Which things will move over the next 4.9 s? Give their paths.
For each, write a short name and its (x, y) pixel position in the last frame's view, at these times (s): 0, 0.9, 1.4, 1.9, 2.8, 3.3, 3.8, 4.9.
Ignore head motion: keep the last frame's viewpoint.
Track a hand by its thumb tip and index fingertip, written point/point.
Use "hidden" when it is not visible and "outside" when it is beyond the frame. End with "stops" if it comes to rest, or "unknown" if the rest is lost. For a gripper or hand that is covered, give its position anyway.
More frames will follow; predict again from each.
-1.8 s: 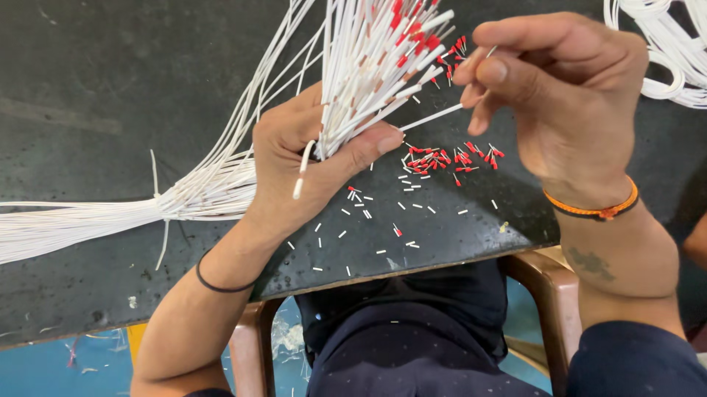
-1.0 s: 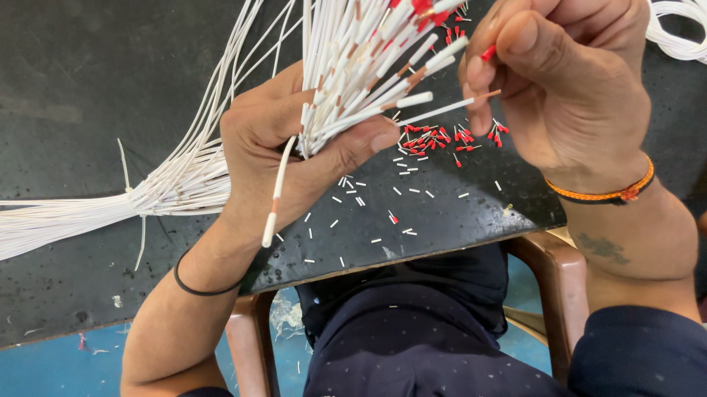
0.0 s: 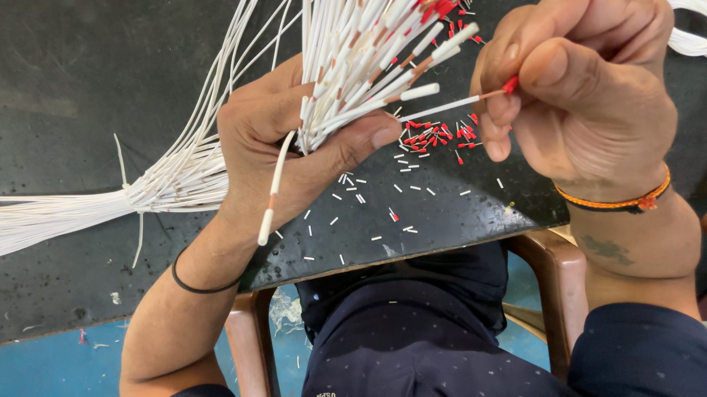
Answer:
bundle of white wires: (329, 101) (329, 101) (347, 104) (342, 101) (352, 109) (354, 109) (352, 108) (323, 102)
red wire ferrule: (510, 85) (476, 91) (477, 87) (477, 83) (466, 36) hidden hidden hidden
left hand: (390, 134)/(380, 93) (383, 139)/(376, 93) (397, 142)/(385, 111) (391, 139)/(385, 111) (393, 154)/(393, 136) (395, 154)/(393, 126) (396, 156)/(397, 127) (383, 134)/(378, 119)
right hand: (557, 49)/(524, 75) (496, 81)/(505, 77) (469, 109)/(486, 71) (426, 115)/(430, 98) (427, 97)/(433, 91) (462, 104)/(472, 86) (451, 107)/(458, 90) (461, 94)/(470, 84)

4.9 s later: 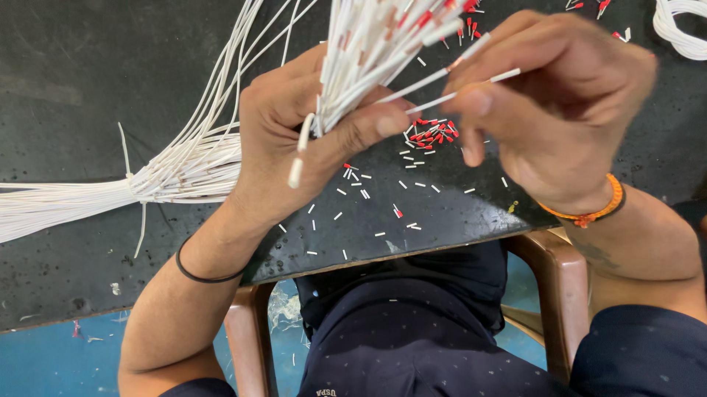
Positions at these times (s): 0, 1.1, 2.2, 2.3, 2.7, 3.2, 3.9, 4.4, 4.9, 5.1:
bundle of white wires: (340, 90) (327, 92) (334, 78) (332, 81) (329, 88) (329, 97) (328, 100) (332, 100) (347, 102) (357, 102)
red wire ferrule: hidden hidden hidden hidden (488, 67) (479, 76) (494, 90) (469, 102) (456, 117) (459, 113)
left hand: (398, 123)/(393, 109) (397, 111)/(385, 89) (386, 125)/(383, 87) (389, 125)/(386, 88) (390, 127)/(387, 88) (391, 132)/(385, 95) (392, 130)/(386, 95) (391, 129)/(384, 97) (402, 142)/(394, 110) (405, 143)/(400, 112)
right hand: (476, 84)/(484, 74) (411, 51)/(411, 41) (516, 40)/outside (509, 52)/(488, 27) (535, 50)/(507, 63) (524, 45)/(503, 85) (533, 59)/(516, 86) (475, 95)/(497, 84) (460, 112)/(492, 88) (447, 121)/(471, 101)

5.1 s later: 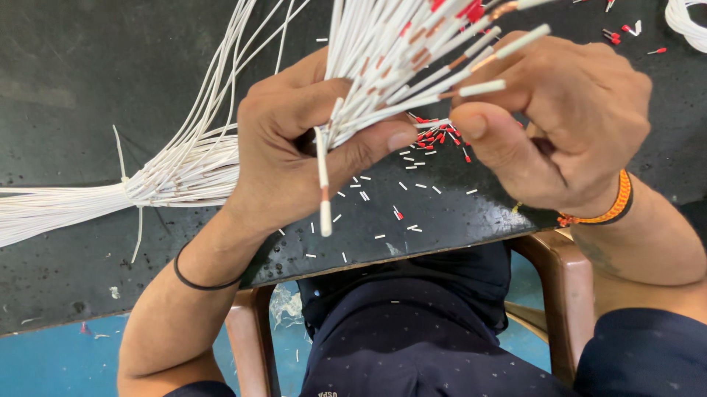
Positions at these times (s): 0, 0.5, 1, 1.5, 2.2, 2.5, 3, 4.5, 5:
bundle of white wires: (356, 99) (350, 96) (353, 108) (356, 103) (371, 107) (360, 100) (312, 91) (330, 85) (339, 102)
red wire ferrule: (462, 110) (469, 100) (441, 60) (439, 53) (425, 50) hidden hidden hidden hidden
red wire ferrule: hidden hidden hidden hidden hidden hidden hidden (496, 40) (500, 68)
left hand: (406, 141)/(401, 109) (398, 129)/(391, 110) (399, 158)/(404, 124) (401, 158)/(404, 119) (409, 168)/(405, 134) (404, 147)/(402, 118) (385, 111)/(377, 112) (376, 126)/(384, 99) (392, 146)/(391, 111)
right hand: (449, 118)/(474, 97) (430, 120)/(431, 102) (459, 94)/(456, 84) (453, 97)/(463, 83) (503, 96)/(516, 78) (508, 95)/(519, 96) (411, 145)/(421, 125) (517, 66)/(510, 34) (541, 45)/(516, 69)

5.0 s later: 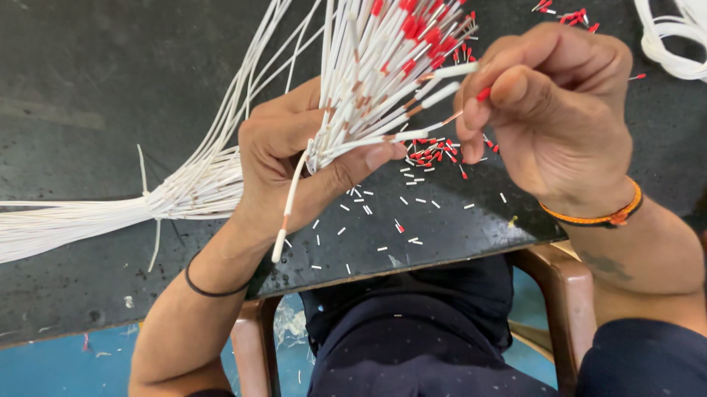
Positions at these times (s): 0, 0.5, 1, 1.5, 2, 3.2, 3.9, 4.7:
bundle of white wires: (342, 124) (352, 131) (353, 131) (356, 132) (350, 130) (357, 126) (337, 119) (393, 138)
red wire ferrule: (484, 94) (476, 100) (483, 114) (492, 125) hidden (466, 126) (479, 110) hidden
left hand: (390, 162)/(389, 131) (393, 171)/(389, 139) (398, 171)/(391, 142) (399, 169)/(392, 144) (399, 163)/(392, 131) (393, 154)/(399, 145) (378, 138)/(383, 131) (418, 182)/(400, 167)
right hand: (517, 75)/(498, 95) (516, 86)/(491, 101) (525, 97)/(500, 106) (531, 106)/(502, 130) (489, 154)/(489, 143) (442, 146)/(463, 107) (437, 128)/(443, 122) (465, 117)/(479, 117)

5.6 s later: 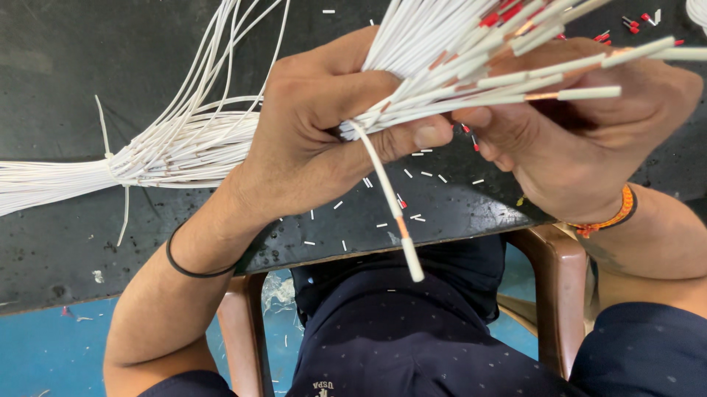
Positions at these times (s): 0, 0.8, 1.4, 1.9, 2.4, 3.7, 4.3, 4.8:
bundle of white wires: (407, 86) (386, 81) (345, 73) (357, 72) (361, 73) (373, 91) stops
red wire ferrule: hidden hidden hidden hidden hidden (543, 41) (558, 81) (565, 77)
left hand: (429, 149)/(432, 117) (427, 133)/(418, 112) (421, 91)/(398, 77) (427, 102)/(403, 87) (429, 106)/(402, 85) (412, 133)/(399, 108) (406, 139)/(389, 111) (407, 133)/(398, 108)
right hand: (490, 104)/(489, 89) (540, 79)/(564, 60) (414, 104)/(416, 78) (414, 74)/(400, 53) (408, 92)/(399, 58) (570, 58)/(546, 68) (597, 82)/(562, 97) (604, 83)/(562, 124)

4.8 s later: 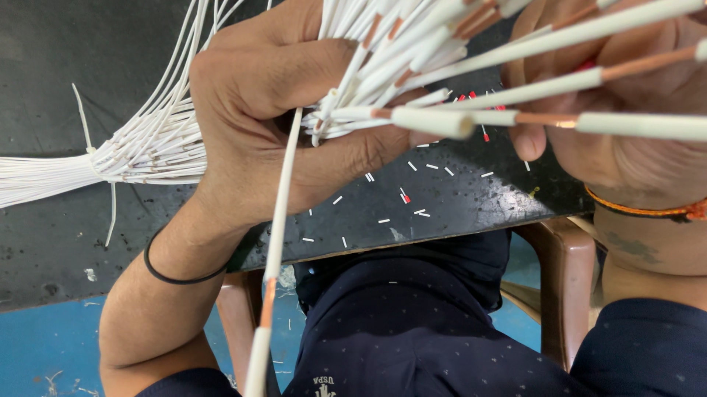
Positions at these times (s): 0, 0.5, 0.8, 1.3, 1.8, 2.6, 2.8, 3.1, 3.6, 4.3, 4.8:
bundle of white wires: (367, 79) (370, 77) (378, 74) (412, 82) (400, 74) (390, 76) (402, 82) (416, 79) (383, 65) (368, 62) (362, 64)
red wire ferrule: (587, 65) hidden hidden hidden (536, 80) (573, 19) (581, 6) hidden hidden hidden hidden
left hand: (406, 129)/(395, 101) (424, 121)/(409, 96) (427, 129)/(406, 101) (439, 136)/(416, 114) (430, 116)/(403, 111) (420, 145)/(418, 126) (423, 149)/(426, 131) (427, 136)/(418, 110) (426, 121)/(419, 102) (423, 100)/(419, 87) (421, 99)/(423, 71)
right hand: (634, 74)/(580, 118) (569, 101)/(552, 96) (573, 89)/(560, 73) (509, 97)/(521, 61) (479, 103)/(494, 66) (546, 45)/(549, 49) (526, 54)/(529, 44) (514, 99)/(512, 67) (613, 113)/(573, 95) (587, 99)/(575, 53) (444, 78)/(435, 52)

